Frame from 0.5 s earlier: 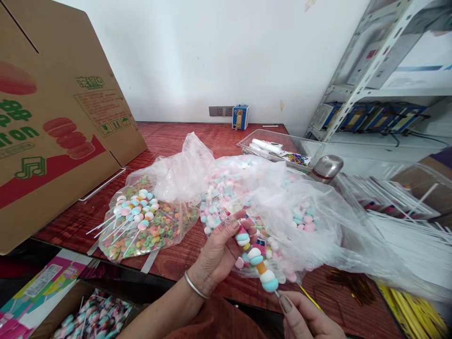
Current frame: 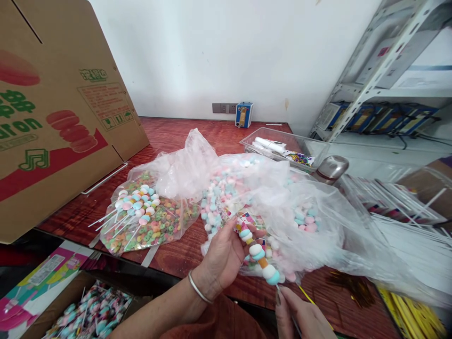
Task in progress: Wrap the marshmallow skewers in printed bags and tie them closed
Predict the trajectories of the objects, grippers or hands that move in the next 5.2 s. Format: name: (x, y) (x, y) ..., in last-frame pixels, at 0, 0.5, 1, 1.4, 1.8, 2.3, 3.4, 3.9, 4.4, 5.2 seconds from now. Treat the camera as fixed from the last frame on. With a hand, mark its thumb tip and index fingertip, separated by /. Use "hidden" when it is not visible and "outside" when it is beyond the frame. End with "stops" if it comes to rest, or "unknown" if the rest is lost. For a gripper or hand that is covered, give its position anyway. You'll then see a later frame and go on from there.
small clear printed bag: (243, 221) (235, 218) (231, 226) (230, 228) (235, 210) (235, 218) (237, 223) (233, 220) (231, 225) (231, 225)
left hand: (236, 216)/(247, 223) (245, 222)/(250, 224) (246, 223)/(256, 229) (248, 224)/(259, 232) (243, 217)/(253, 213) (253, 223)/(258, 227) (253, 222)/(260, 234) (242, 214)/(252, 222) (247, 217)/(254, 228) (251, 217)/(254, 220)

